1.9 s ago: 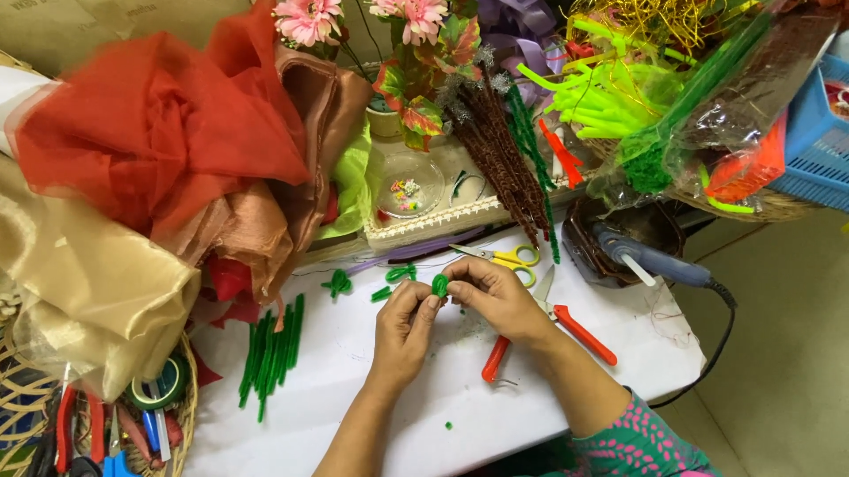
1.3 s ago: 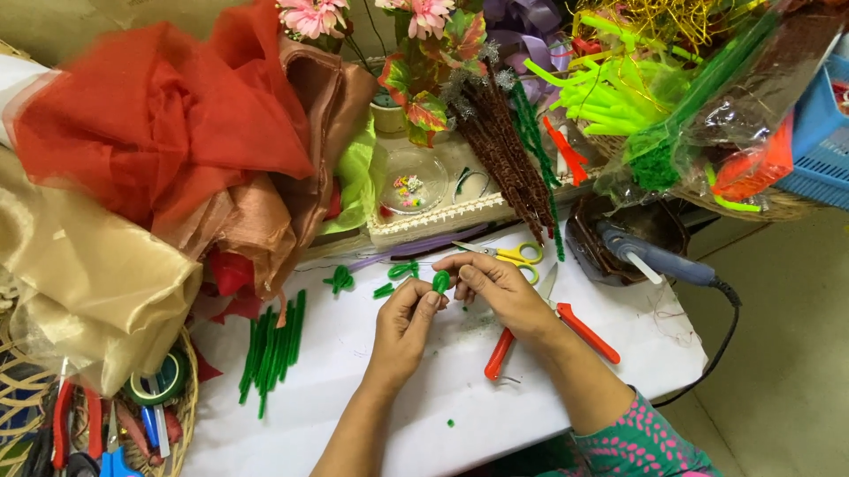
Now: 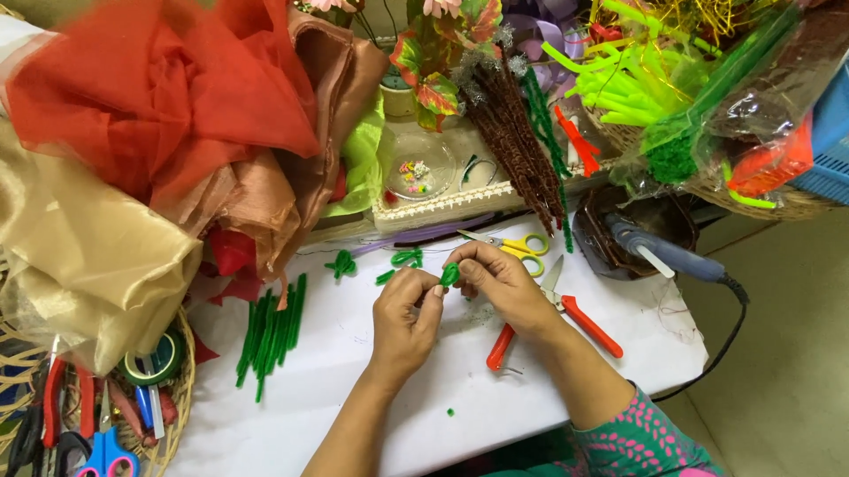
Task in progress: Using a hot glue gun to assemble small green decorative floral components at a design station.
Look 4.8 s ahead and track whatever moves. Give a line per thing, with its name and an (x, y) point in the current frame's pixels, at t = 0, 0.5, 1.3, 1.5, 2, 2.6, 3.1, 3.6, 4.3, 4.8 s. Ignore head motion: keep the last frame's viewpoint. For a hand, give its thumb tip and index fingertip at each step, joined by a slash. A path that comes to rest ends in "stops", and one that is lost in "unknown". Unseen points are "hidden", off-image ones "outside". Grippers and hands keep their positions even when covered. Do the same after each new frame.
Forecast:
green pipe-cleaner leaf: (450, 274) (455, 282) (451, 279) (452, 276) (442, 271) (448, 275) (447, 279) (447, 275) (333, 276) (343, 272)
left hand: (437, 283)/(446, 293) (444, 288)/(449, 298) (450, 291)/(446, 304) (449, 286)/(447, 299) (434, 280)/(435, 291) (442, 280)/(440, 290) (441, 282)/(442, 296) (445, 285)/(445, 296) (340, 297)/(337, 299) (337, 285)/(328, 290)
right hand: (459, 258)/(446, 261) (458, 266)/(456, 276) (452, 273)/(436, 259) (454, 269)/(439, 256) (448, 271)/(433, 252) (452, 271)/(437, 254) (456, 271)/(441, 265) (456, 272)/(443, 265) (459, 270)/(449, 261) (448, 277)/(441, 269)

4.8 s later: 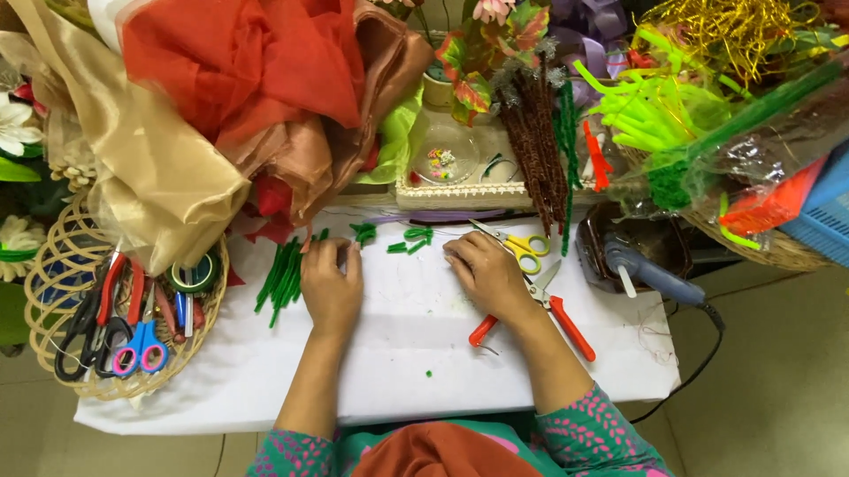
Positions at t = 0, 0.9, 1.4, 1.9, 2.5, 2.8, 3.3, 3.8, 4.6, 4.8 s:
bent green pipe cleaner: (417, 233) (413, 229) (432, 258) (446, 289) (450, 311) (446, 319) (460, 327) (434, 304) (429, 283) (429, 283)
left hand: (355, 244)/(347, 247) (402, 237)/(404, 233) (417, 262)/(422, 255) (438, 294)/(442, 288) (440, 317)/(444, 315) (439, 323)/(444, 321) (443, 329)/(457, 320) (422, 307)/(427, 298) (413, 284)/(422, 276) (414, 283)/(422, 276)
right hand: (451, 257)/(447, 249) (448, 254)/(443, 243) (453, 247)/(444, 245) (456, 292)/(456, 279) (463, 309)/(461, 303) (461, 323)/(461, 303) (467, 319)/(465, 309) (477, 312)/(472, 306) (497, 338)/(491, 316) (494, 292)/(487, 263)

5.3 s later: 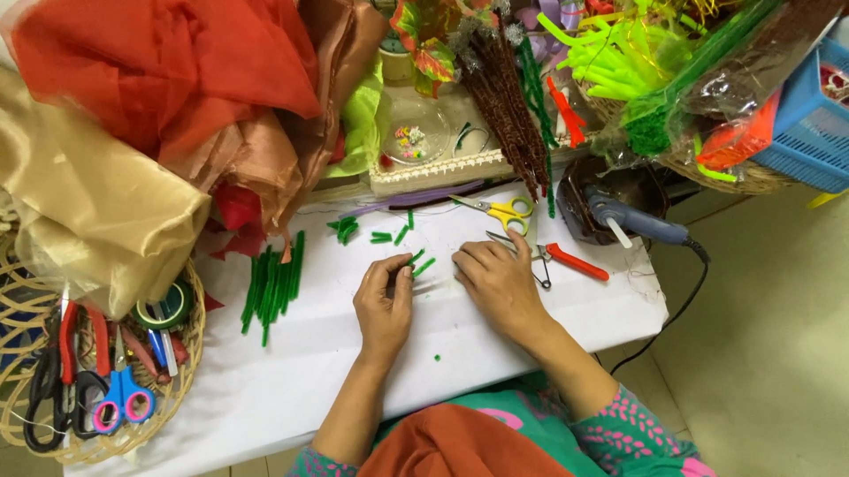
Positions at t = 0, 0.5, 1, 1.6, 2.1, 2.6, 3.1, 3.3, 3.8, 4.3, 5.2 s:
bent green pipe cleaner: (419, 264) (412, 265) (420, 266) (458, 235) (459, 242) stops
blue-gray hot glue gun: (629, 219) (629, 219) (629, 219) (629, 219) (621, 210) (618, 213) (622, 255) (559, 282) (535, 275) (524, 275) (519, 277)
left hand: (402, 267)/(410, 258) (396, 270)/(402, 260) (407, 276)/(410, 261) (442, 241)/(445, 218) (443, 246)/(450, 224) (446, 245)/(451, 241) (446, 250)/(450, 245) (448, 251)/(453, 248) (444, 248)/(446, 245) (444, 247)/(446, 247) (449, 252)/(450, 251)
right hand: (458, 271)/(456, 257) (441, 317)/(442, 319) (465, 352)/(462, 351) (567, 295)/(563, 288) (619, 229)/(631, 200) (626, 229)/(638, 212) (607, 297)/(631, 253) (551, 314)/(565, 283) (522, 299)/(536, 280) (512, 296)/(532, 287) (512, 297)/(533, 289)

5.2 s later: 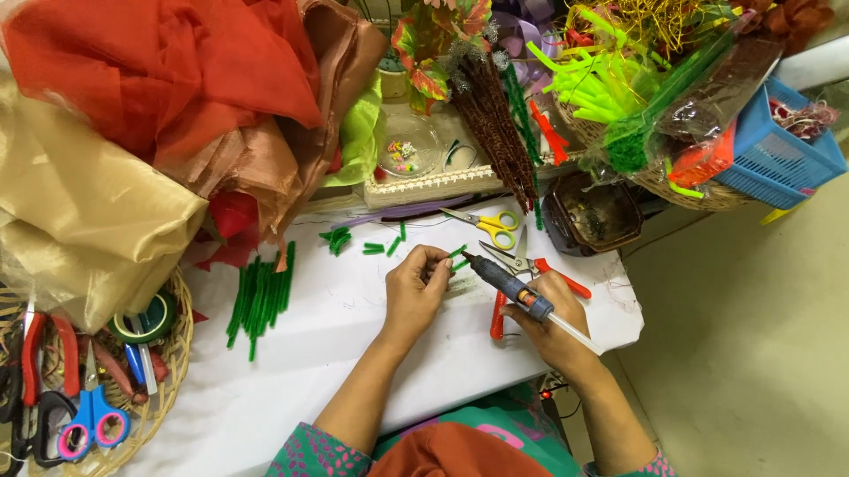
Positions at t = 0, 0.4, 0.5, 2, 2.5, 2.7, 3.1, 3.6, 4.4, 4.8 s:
bent green pipe cleaner: (458, 258) (459, 259) (458, 259) (459, 260) (457, 258) (452, 254) (445, 250) stops
blue-gray hot glue gun: (512, 288) (512, 287) (512, 287) (517, 282) (554, 273) (621, 239) (612, 227) (597, 228) (606, 229) (606, 229)
left hand: (445, 263)/(447, 262) (447, 263)/(449, 263) (447, 263)/(449, 263) (445, 263)/(447, 263) (443, 261)/(445, 261) (440, 259)/(442, 257) (433, 255)/(435, 252) (428, 249)/(431, 242) (427, 253)/(433, 241) (430, 256)/(437, 249)
right hand: (506, 307)/(526, 299) (506, 307)/(528, 300) (506, 308)/(528, 301) (505, 302)/(531, 297) (540, 293)/(560, 287) (603, 270)/(627, 253) (617, 250)/(619, 225) (608, 247)/(605, 215) (453, 266)/(448, 254) (450, 270)/(445, 252)

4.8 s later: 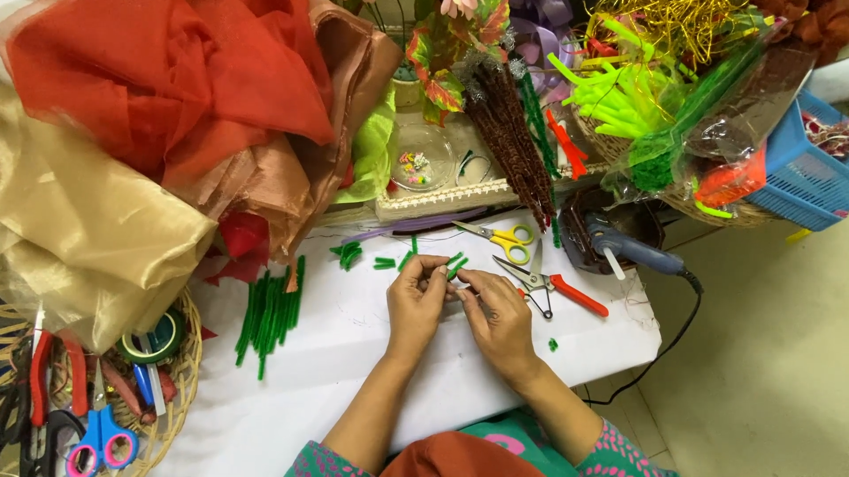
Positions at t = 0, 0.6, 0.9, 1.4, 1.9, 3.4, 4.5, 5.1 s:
yellow-handled scissors: (503, 238) (503, 238) (503, 238) (503, 238) (503, 238) (497, 244) (483, 289) (484, 289)
right hand: (463, 289)/(458, 271) (459, 289)/(457, 271) (460, 290)/(459, 273) (461, 290)/(462, 272) (461, 296)/(460, 276) (498, 248)/(495, 234) (487, 302)/(472, 284) (484, 304)/(472, 282)

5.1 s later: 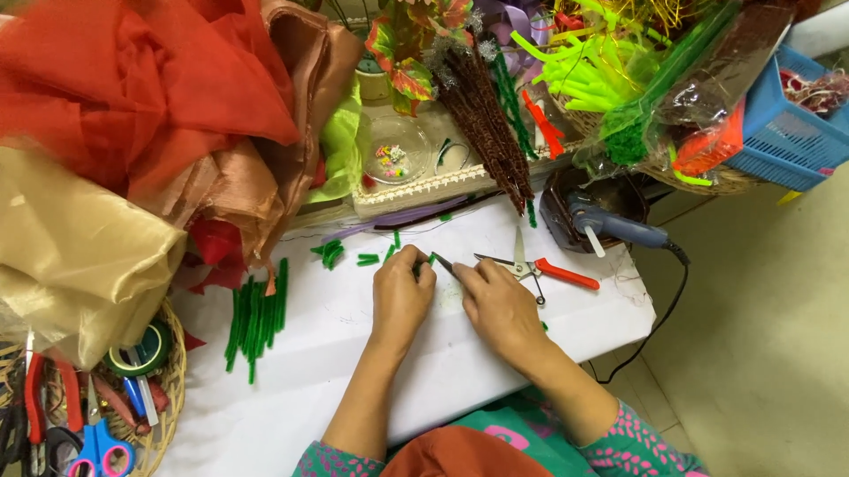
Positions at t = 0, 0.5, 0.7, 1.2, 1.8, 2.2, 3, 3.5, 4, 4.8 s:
bent green pipe cleaner: (431, 258) (429, 260) (430, 261) (430, 260) (431, 260) (430, 261) (433, 263) (443, 272) (441, 262) (438, 265)
yellow-handled scissors: (464, 278) (463, 276) (466, 275) (460, 283) (466, 283) (482, 257) (489, 241) (504, 247) stops
left hand: (423, 267)/(425, 264) (423, 268)/(426, 265) (422, 268)/(426, 265) (424, 268)/(426, 266) (424, 268)/(426, 266) (424, 269)/(427, 263) (420, 266)/(429, 258) (435, 268)/(442, 261) (427, 271)/(435, 259) (433, 267)/(438, 266)
right hand: (468, 293)/(455, 272) (467, 289)/(453, 269) (471, 284)/(457, 263) (465, 297)/(451, 276) (468, 291)/(458, 273) (488, 269)/(475, 246) (472, 258)/(464, 237) (454, 275)/(452, 272) (465, 261)/(451, 255) (456, 263)/(456, 269)

